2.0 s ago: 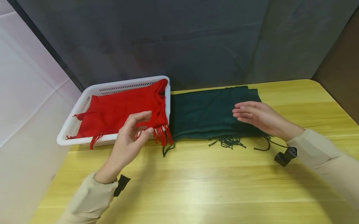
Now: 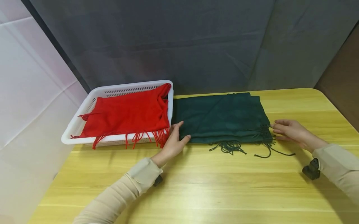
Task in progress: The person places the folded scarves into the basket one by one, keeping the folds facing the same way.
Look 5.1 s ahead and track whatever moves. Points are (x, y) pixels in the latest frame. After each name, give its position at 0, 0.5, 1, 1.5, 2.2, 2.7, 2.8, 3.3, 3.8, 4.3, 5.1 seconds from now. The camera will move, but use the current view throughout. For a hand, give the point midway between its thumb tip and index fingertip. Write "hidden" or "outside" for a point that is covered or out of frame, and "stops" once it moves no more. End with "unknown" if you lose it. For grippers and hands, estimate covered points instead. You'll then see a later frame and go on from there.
dark green folded scarf: (220, 118) (220, 118) (219, 118) (221, 118) (221, 119) (220, 120) (221, 122) (223, 129) (224, 138) (224, 152) (222, 170)
left hand: (178, 128) (177, 127) (170, 127) (176, 130) (178, 129) (180, 131) (178, 132) (174, 139) (171, 152) (164, 166) (157, 185)
right hand: (264, 122) (260, 122) (256, 121) (250, 122) (247, 123) (250, 130) (250, 131) (258, 139) (263, 150) (267, 167) (274, 186)

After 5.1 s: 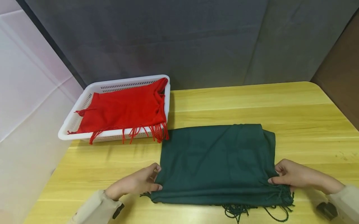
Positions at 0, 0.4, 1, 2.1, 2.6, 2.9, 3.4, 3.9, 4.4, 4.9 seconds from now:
dark green folded scarf: (219, 164) (218, 172) (218, 177) (218, 178) (218, 178) (218, 177) (218, 177) (218, 176) stops
left hand: (154, 180) (153, 188) (151, 181) (161, 167) (166, 166) (165, 162) (163, 163) (158, 157) (154, 159) (153, 162)
right hand: (270, 179) (274, 184) (275, 191) (267, 157) (255, 166) unknown

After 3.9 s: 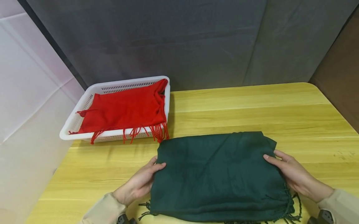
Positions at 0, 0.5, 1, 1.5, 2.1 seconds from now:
left hand: (158, 157) (154, 159) (153, 161) (146, 164) unknown
right hand: (254, 151) (256, 151) (262, 150) (267, 148) unknown

